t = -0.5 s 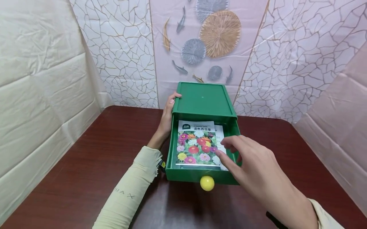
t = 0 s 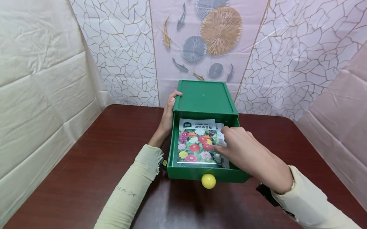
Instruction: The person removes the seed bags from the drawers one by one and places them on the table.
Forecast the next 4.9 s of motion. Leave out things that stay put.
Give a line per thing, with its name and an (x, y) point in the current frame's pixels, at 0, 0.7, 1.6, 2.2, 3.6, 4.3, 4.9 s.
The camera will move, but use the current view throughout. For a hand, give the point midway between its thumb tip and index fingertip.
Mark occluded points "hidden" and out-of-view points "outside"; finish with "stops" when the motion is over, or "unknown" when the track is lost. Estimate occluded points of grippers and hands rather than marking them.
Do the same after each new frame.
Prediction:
seed bag with colorful flowers: (199, 143) (200, 143) (202, 140) (207, 138) (244, 139) (252, 129) (259, 127)
right hand: (218, 145) (214, 145) (217, 139) (218, 126) (252, 125) (259, 120) (266, 117)

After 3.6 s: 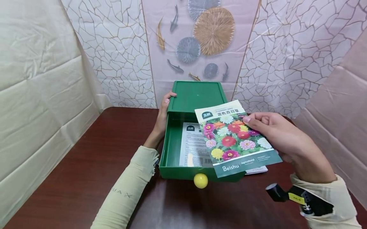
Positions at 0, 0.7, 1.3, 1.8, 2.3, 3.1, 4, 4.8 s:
seed bag with colorful flowers: (234, 137) (244, 128) (251, 126) (259, 128) (253, 138) (250, 152) stops
right hand: (244, 123) (252, 118) (259, 115) (268, 118) (261, 130) (255, 145) (262, 137) (252, 122)

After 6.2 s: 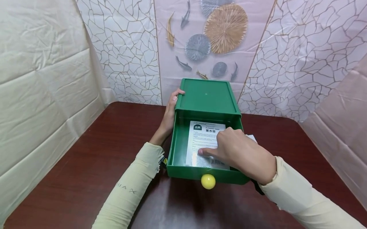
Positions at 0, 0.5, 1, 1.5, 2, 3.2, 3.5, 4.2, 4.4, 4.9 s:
white seed bag with printed text: (208, 145) (209, 145) (209, 144) (208, 144) (210, 144) (202, 141) (204, 140) (213, 137) (216, 138) (221, 145)
right hand: (215, 154) (215, 151) (216, 152) (216, 146) (215, 141) (215, 140) (218, 135) (227, 132) (229, 134) (235, 139)

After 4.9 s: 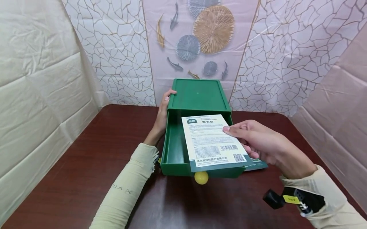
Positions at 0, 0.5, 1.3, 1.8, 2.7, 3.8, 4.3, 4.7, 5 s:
white seed bag with printed text: (213, 142) (225, 147) (237, 140) (247, 131) (252, 136) (253, 150) (251, 149) (248, 150) (247, 150)
right hand: (224, 134) (232, 136) (244, 132) (253, 127) (258, 131) (267, 143) (262, 146) (258, 149) (257, 150)

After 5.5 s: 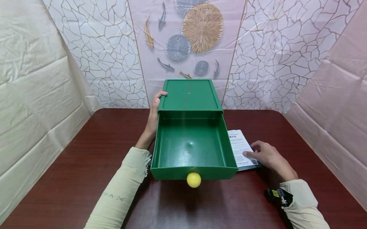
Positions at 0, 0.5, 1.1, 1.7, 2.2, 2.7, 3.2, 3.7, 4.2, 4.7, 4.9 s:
green drawer with yellow knob: (193, 148) (193, 148) (193, 148) (193, 148) (193, 147) (193, 148) (195, 143) (195, 136) (194, 128) (194, 123) (194, 122)
right hand: (252, 150) (251, 137) (236, 146) (209, 175) (191, 185) (191, 184) (190, 175) (193, 159) (189, 146) (189, 136) (189, 133)

